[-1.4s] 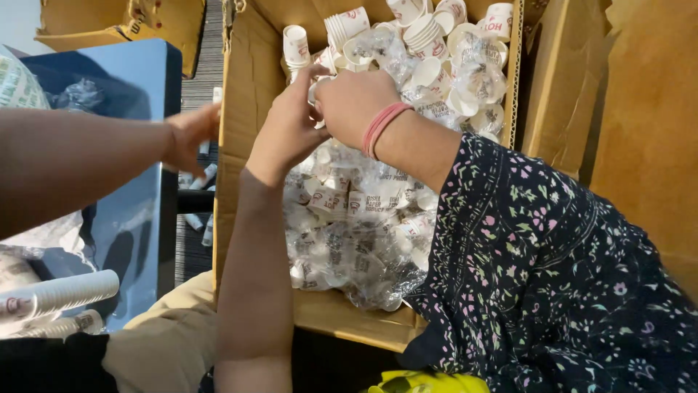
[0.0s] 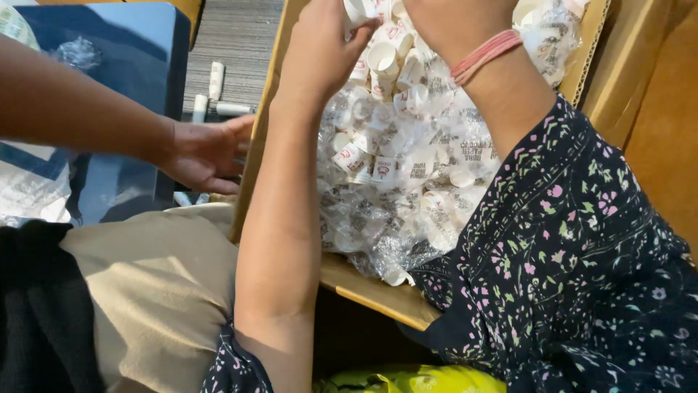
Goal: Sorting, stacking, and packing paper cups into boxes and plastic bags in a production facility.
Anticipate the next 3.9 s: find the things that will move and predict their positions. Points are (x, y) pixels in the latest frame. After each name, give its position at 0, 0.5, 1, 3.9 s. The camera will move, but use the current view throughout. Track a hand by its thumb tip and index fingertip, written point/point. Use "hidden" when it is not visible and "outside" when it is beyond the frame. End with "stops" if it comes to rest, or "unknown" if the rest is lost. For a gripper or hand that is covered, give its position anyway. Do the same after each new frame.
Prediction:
growing stack of white paper cups: (354, 11) (383, 11) (374, 2) (367, 70)
left hand: (375, 23)/(345, 4) (403, 27)/outside (394, 13)/outside (380, 86)/(352, 20)

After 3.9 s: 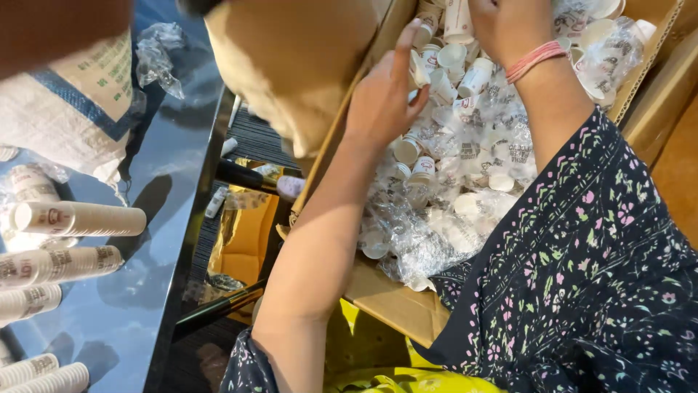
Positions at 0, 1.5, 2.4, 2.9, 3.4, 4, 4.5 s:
growing stack of white paper cups: (418, 70) (399, 241) (422, 318) (427, 323) (430, 330) (430, 326) (423, 328)
few nested white paper cups: (459, 20) (484, 174) (435, 303) hidden hidden hidden hidden
white paper cup with red print: hidden hidden hidden (445, 298) (445, 298) (445, 298) (436, 269)
left hand: (427, 86)/(410, 22) (414, 248)/(383, 224) (443, 322)/(419, 294) (437, 332)/(417, 314) (449, 339)/(423, 313) (450, 335)/(422, 310) (449, 337)/(407, 300)
right hand: outside/(486, 3) (501, 165)/(487, 157) (453, 318)/(446, 304) (452, 331)/(445, 320) (452, 341)/(442, 329) (456, 318)/(436, 314) (448, 276)/(446, 271)

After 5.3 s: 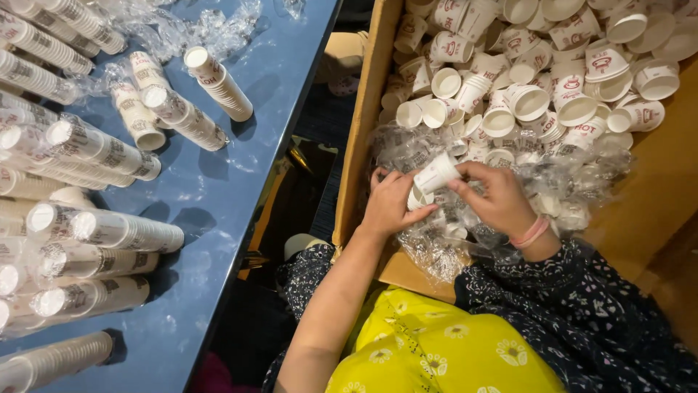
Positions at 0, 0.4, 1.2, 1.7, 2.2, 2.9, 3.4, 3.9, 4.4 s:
white paper cup with red print: hidden (475, 161) (475, 161) (475, 161) (475, 161) (475, 161) (475, 161) (461, 162) (447, 163)
right hand: (451, 182)/(450, 173) (439, 204)/(438, 194) (440, 206)/(437, 196) (444, 201)/(441, 191) (440, 205)/(434, 193) (443, 204)/(435, 191) (435, 205)/(437, 190) (464, 171)/(451, 162) (466, 169)/(462, 163)

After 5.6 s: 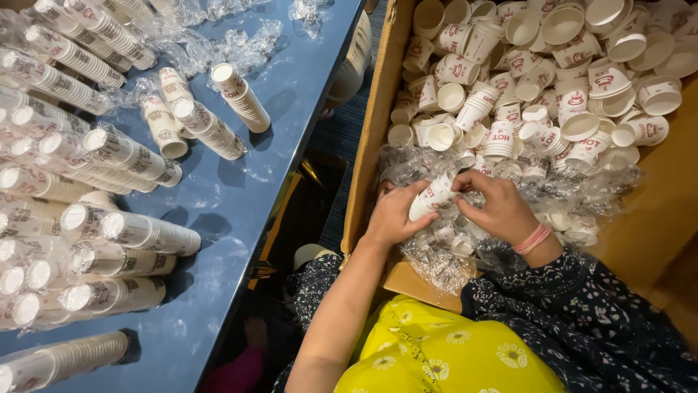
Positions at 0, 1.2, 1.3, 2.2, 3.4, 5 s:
right hand: (455, 200)/(456, 186) (454, 202)/(453, 186) (452, 202)/(455, 183) (459, 160)/(439, 145) (453, 213)/(449, 189) (609, 349)/(593, 324)

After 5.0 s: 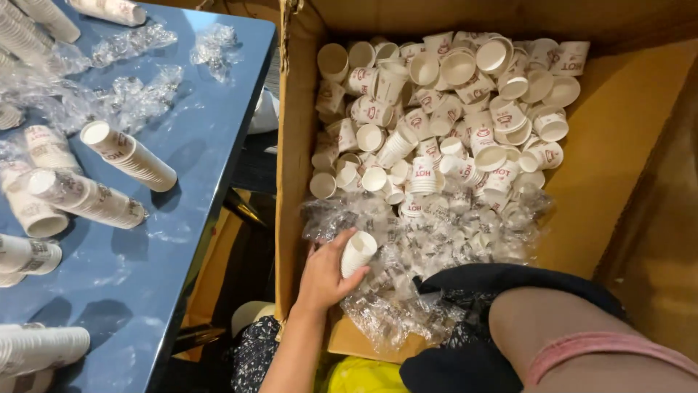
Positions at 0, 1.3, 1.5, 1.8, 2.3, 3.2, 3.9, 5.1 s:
white paper cup with red print: (413, 205) (413, 205) (413, 205) (365, 231) hidden hidden hidden hidden
short stack of white paper cups: (398, 145) (398, 145) (398, 145) (398, 145) (398, 145) (398, 145) (398, 145) (390, 168)
left hand: (368, 267)/(352, 227) (368, 265)/(356, 227) (371, 265)/(359, 223) (370, 259)/(355, 217) (371, 261)/(359, 226) (366, 268)/(353, 230) (354, 260)/(340, 227) (351, 269)/(342, 232)
right hand: outside (401, 212)/(389, 201) (412, 196)/(404, 187) (399, 225)/(393, 215) (379, 248)/(371, 237) (397, 367)/(350, 307) outside (392, 180)/(400, 157)

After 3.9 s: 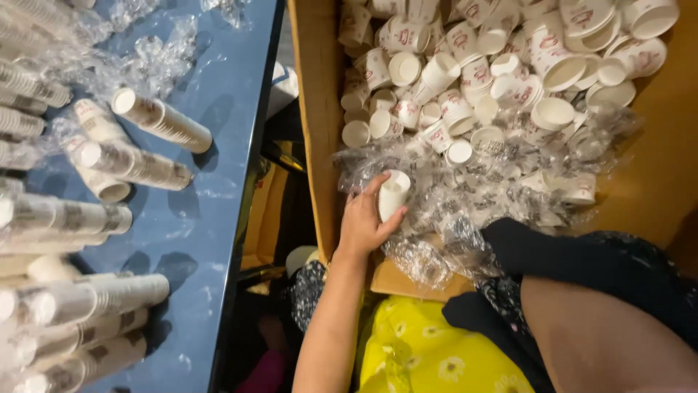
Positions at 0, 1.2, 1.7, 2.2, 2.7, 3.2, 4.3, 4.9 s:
growing stack of white paper cups: (393, 194) (392, 207) (404, 213) (406, 211) (408, 210) (407, 210) (411, 207) (411, 203)
short stack of white paper cups: (436, 76) (437, 101) hidden hidden hidden hidden hidden hidden
left hand: (401, 207)/(383, 173) (398, 218)/(386, 179) (416, 235)/(401, 192) (415, 230)/(400, 193) stops
right hand: outside (441, 112)/(451, 82) (425, 226)/(423, 211) (428, 221)/(429, 207) (430, 220)/(430, 207) (431, 220)/(429, 207) (439, 202)/(434, 190) (445, 198)/(438, 186)

